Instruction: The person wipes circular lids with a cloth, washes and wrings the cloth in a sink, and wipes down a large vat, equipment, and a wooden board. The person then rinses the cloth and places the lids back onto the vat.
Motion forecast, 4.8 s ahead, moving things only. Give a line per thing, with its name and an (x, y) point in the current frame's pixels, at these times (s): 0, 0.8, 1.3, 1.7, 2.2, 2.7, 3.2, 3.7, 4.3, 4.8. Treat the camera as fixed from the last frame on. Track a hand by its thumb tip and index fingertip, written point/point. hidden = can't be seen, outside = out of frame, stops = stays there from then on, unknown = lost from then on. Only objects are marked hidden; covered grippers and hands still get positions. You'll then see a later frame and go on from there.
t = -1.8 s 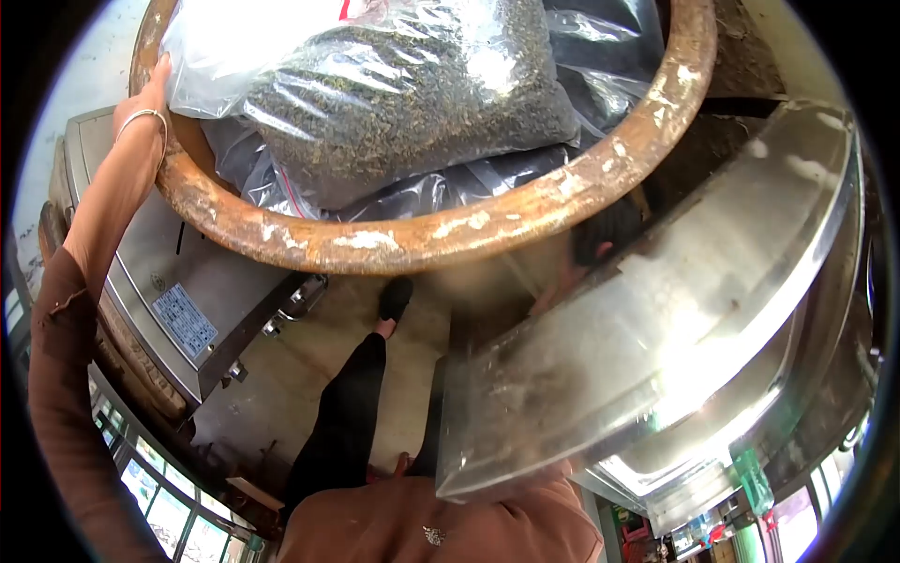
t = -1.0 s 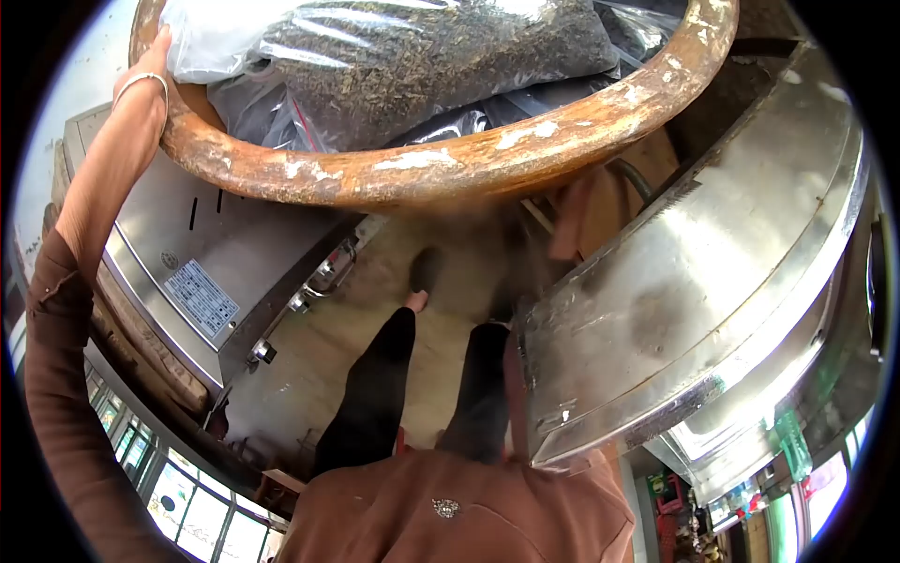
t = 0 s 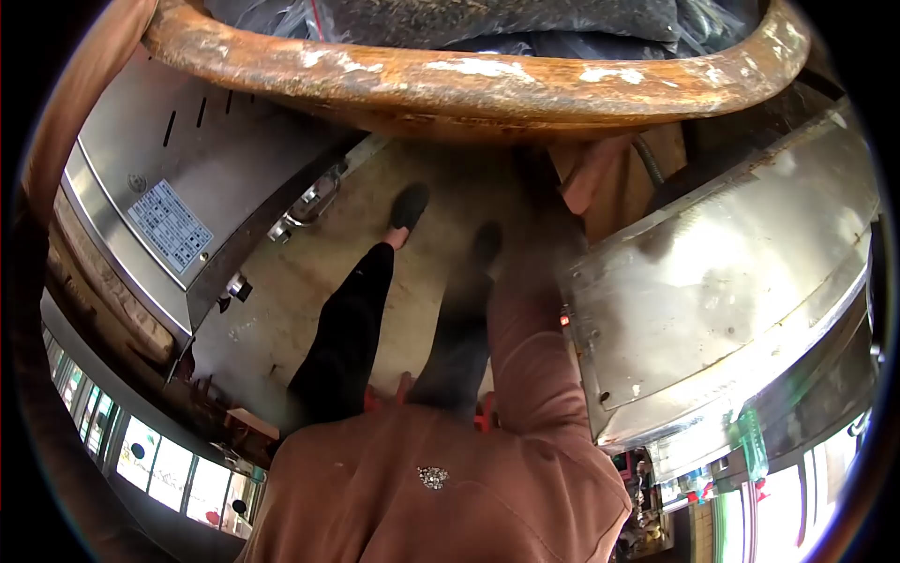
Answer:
blue and grey cloth: hidden hidden hidden (494, 307) (435, 159) (459, 133) (563, 176) (534, 152) (617, 265) (603, 143)

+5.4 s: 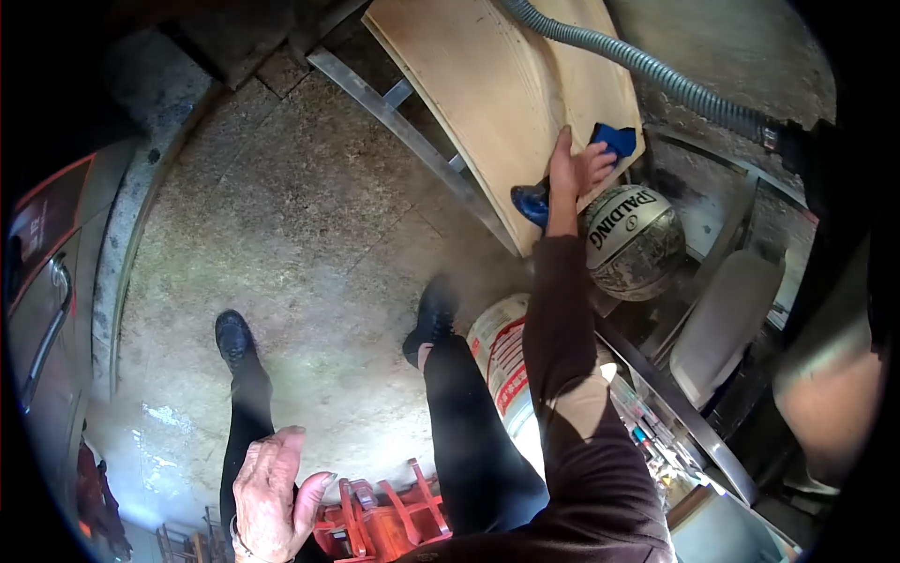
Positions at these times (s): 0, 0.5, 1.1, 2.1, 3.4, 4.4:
blue and grey cloth: (591, 158) (493, 81) (520, 43) (559, 45) (612, 81) (614, 145)
left hand: (319, 478)/(300, 441) (351, 464)/(338, 422) (335, 467)/(318, 424) (452, 121)/(423, 45) stops
right hand: (565, 128)/(605, 143) (436, 72)/(443, 44) outside (563, 66)/(570, 35) (621, 77)/(621, 74) (634, 114)/(637, 117)

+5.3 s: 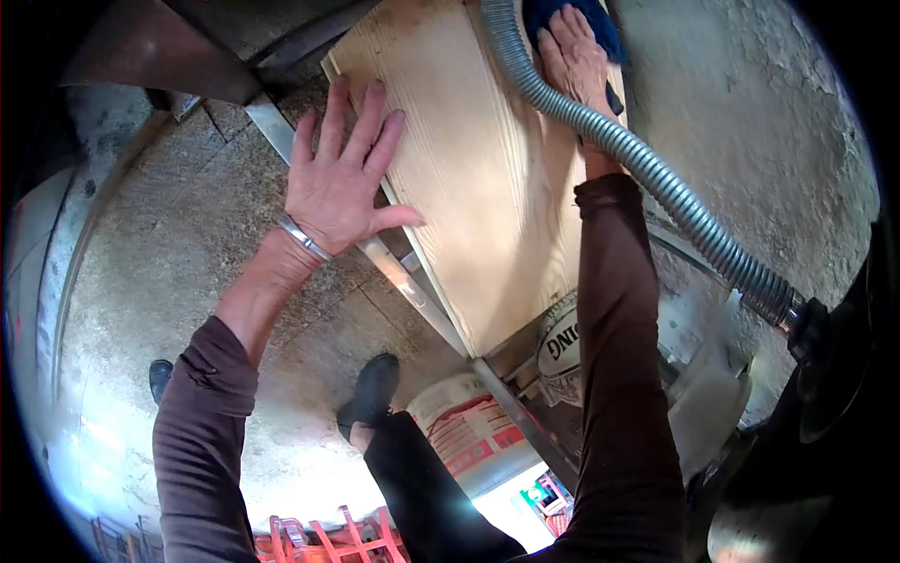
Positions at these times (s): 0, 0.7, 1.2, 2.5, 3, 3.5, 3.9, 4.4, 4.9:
blue and grey cloth: (577, 31) (514, 96) (387, 62) (569, 14) (615, 116) (436, 215) (525, 258) (577, 252) (510, 249)
left hand: (417, 218)/(394, 114) (414, 219)/(396, 115) (401, 209)/(388, 160) (393, 184)/(389, 166) (395, 186)/(391, 166) (309, 207)/(313, 170) outside/(268, 559) outside/(308, 550) outside/(324, 562)
right hand: (548, 43)/(552, 25) (441, 40)/(464, 37) (377, 115)/(374, 83) (571, 24)/(572, 8) (595, 138)/(598, 142) (370, 153)/(389, 122) (532, 274)/(550, 271) (555, 266)/(561, 268) (470, 246)/(496, 225)

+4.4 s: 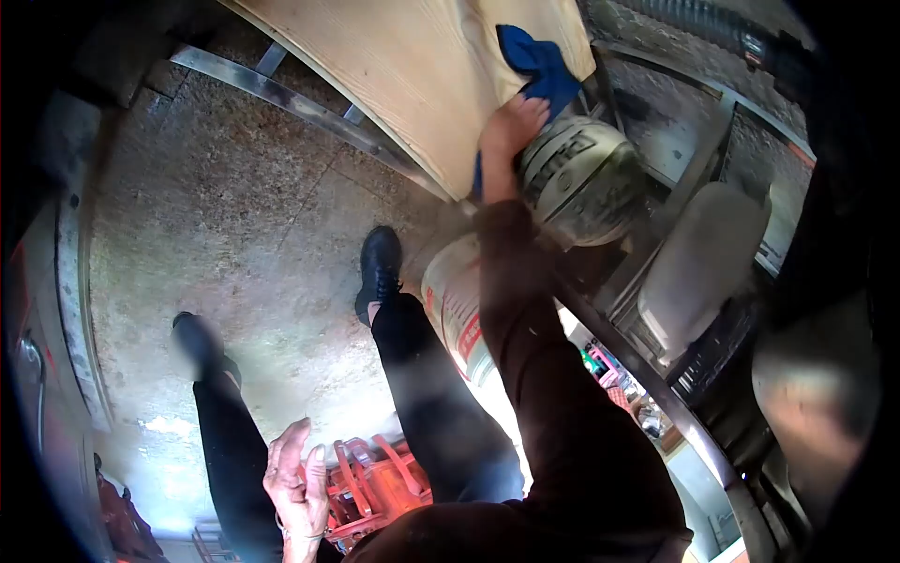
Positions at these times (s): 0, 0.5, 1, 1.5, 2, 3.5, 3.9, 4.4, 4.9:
blue and grey cloth: (537, 77) (447, 76) (431, 65) outside (316, 36) (348, 137) hidden (129, 55) (288, 231)
left hand: (319, 453)/(307, 429) (334, 464)/(321, 439) (337, 469)/(323, 444) (330, 474)/(313, 450) (319, 477)/(301, 453) (328, 480)/(312, 463) (321, 477)/(307, 466) (308, 476)/(293, 461) (338, 460)/(321, 442)
right hand: (516, 94)/(526, 97) (406, 84)/(426, 60) (386, 101)/(413, 72) (236, 36)/outside (334, 83)/(328, 42) (376, 155)/(376, 134) unknown

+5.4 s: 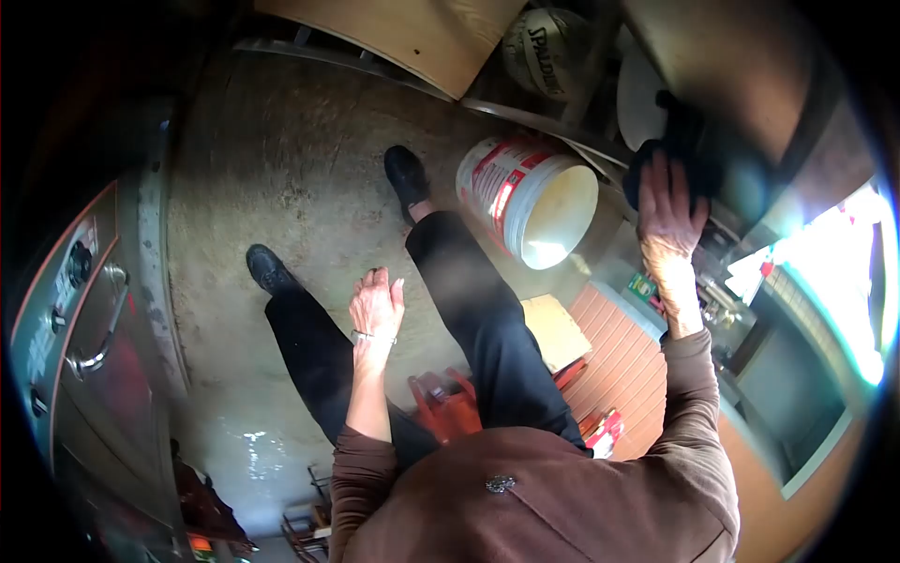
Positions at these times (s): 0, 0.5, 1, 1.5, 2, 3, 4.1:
blue and grey cloth: (668, 169) (555, 110) (479, 100) (351, 27) (130, 217) hidden (210, 18)
right hand: (651, 201)/(649, 166) (526, 138)/(520, 112) (469, 119)/(469, 111) (357, 49)/(336, 27) (165, 185)/(126, 161) unknown

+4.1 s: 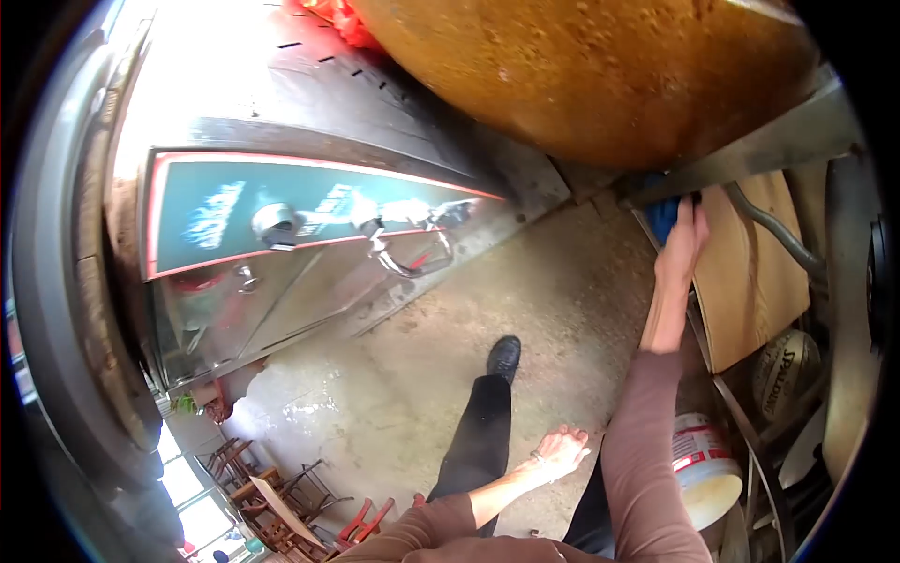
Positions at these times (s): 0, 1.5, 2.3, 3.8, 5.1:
blue and grey cloth: (664, 211) (499, 190) (511, 195) hidden hidden
right hand: (697, 190)/(687, 191) (488, 213)/(493, 215) (493, 215)/(499, 212) unknown

